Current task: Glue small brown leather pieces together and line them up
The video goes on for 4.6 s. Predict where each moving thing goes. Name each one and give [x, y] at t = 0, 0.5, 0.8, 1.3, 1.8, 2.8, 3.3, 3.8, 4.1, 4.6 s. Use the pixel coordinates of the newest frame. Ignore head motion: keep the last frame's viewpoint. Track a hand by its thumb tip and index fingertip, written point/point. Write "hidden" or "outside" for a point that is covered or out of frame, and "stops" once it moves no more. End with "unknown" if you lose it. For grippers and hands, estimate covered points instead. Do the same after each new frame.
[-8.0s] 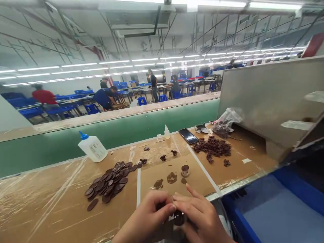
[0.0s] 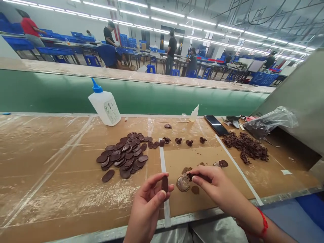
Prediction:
small brown animal-shaped piece: [190, 176] [188, 180] [189, 181] [189, 181] [189, 181] [187, 179] [187, 181] [185, 180] [195, 185] [209, 217]
brown oval base piece: [165, 184] [164, 187] [164, 187] [164, 187] [164, 188] [164, 187] [164, 188] [162, 188] [174, 210] [191, 227]
left hand: [168, 189]/[162, 176] [167, 192]/[163, 178] [166, 191]/[163, 178] [166, 192]/[163, 177] [167, 193]/[163, 178] [166, 192]/[163, 178] [167, 193]/[163, 178] [166, 193]/[162, 177] [181, 224]/[172, 197] outside/[186, 214]
right hand: [192, 176]/[186, 180] [192, 179]/[185, 183] [193, 178]/[185, 183] [193, 179]/[184, 184] [194, 179]/[186, 184] [190, 180]/[187, 182] [189, 182]/[186, 184] [188, 183]/[186, 182] [197, 183]/[185, 186] [212, 218]/[201, 213]

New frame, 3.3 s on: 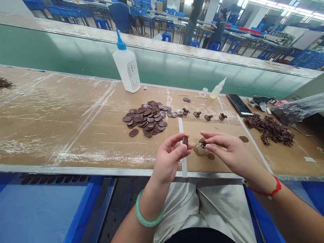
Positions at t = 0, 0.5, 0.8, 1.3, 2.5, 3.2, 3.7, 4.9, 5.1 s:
small brown animal-shaped piece: [203, 144] [203, 143] [219, 141] [239, 159] [244, 171] [239, 167] [246, 169] [229, 174] [223, 173]
brown oval base piece: [185, 142] [184, 142] [198, 156] [216, 167] [226, 170] [229, 169] [231, 171] [231, 178] [224, 179]
left hand: [189, 146]/[184, 135] [188, 145]/[183, 135] [204, 165]/[197, 146] [221, 180]/[212, 157] [233, 185]/[220, 161] [237, 187]/[226, 159] [239, 191]/[229, 162] [247, 202]/[224, 172] [241, 203]/[219, 174]
right hand: [207, 144]/[202, 146] [205, 144]/[203, 144] [222, 139]/[208, 142] [242, 160]/[230, 156] [247, 173]/[238, 169] [238, 169]/[236, 167] [241, 174]/[251, 173] [233, 181]/[221, 174] [225, 180]/[214, 174]

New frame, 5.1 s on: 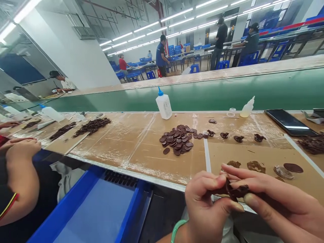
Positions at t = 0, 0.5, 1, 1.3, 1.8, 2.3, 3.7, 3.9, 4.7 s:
small brown animal-shaped piece: [239, 191] [235, 185] [229, 186] [230, 187] [229, 186] [231, 187] [240, 184] [240, 183] [238, 184]
brown oval base piece: [230, 190] [228, 183] [222, 186] [223, 185] [223, 185] [224, 187] hidden hidden [221, 184]
left hand: [245, 214]/[226, 185] [242, 198]/[228, 178] [232, 201]/[220, 181] [236, 202]/[224, 181] [235, 202]/[222, 181] [239, 204]/[225, 184] unknown
right hand: [241, 197]/[230, 190] [236, 186]/[228, 180] [233, 188]/[225, 183] [233, 188]/[225, 184] [234, 189]/[228, 183] [239, 190]/[231, 184] [247, 186]/[250, 190] [250, 186]/[251, 196] [249, 192]/[253, 191]

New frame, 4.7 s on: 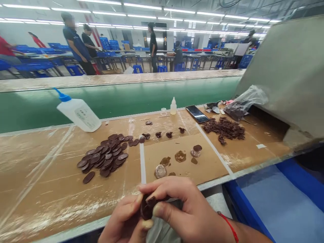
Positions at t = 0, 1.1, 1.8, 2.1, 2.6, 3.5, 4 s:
small brown animal-shaped piece: [150, 205] [158, 213] [159, 212] [158, 202] [190, 127] [188, 132] [188, 132]
brown oval base piece: [145, 207] [150, 218] [151, 218] [151, 205] [190, 130] [188, 135] [188, 135]
left hand: [154, 220]/[140, 207] [156, 240]/[144, 217] [157, 239]/[146, 217] [154, 226]/[146, 201] [115, 175]/[115, 170] unknown
right hand: [154, 214]/[153, 214] [159, 220]/[152, 215] [161, 220]/[154, 214] [159, 208]/[155, 202] [190, 128]/[192, 129] [217, 127]/[218, 126] [202, 128]/[204, 125]

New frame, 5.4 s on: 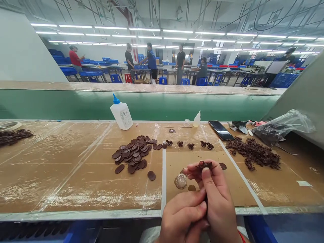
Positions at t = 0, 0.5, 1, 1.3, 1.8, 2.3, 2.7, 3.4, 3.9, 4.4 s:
small brown animal-shaped piece: [204, 166] [190, 171] [188, 171] [187, 176] [185, 178] [184, 179] [183, 179] [182, 179] [182, 177] [184, 181]
brown oval base piece: hidden [189, 216] [163, 206] [162, 204] [163, 203] [162, 202] [162, 201] [159, 201] [160, 199] [171, 199]
left hand: [210, 228]/[215, 211] [193, 235]/[188, 205] [162, 221]/[161, 198] [163, 216]/[162, 194] [164, 217]/[162, 194] [165, 216]/[162, 194] [164, 214]/[161, 193] [162, 211]/[159, 191] [163, 210]/[159, 191] [175, 212]/[169, 190]
right hand: [204, 166]/[198, 166] [191, 172]/[189, 171] [190, 171]/[187, 175] [189, 176]/[186, 179] [188, 176]/[184, 180] [187, 178]/[185, 184] [186, 178]/[187, 186] [183, 179]/[185, 182] [182, 180]/[185, 181] [184, 181]/[182, 186]

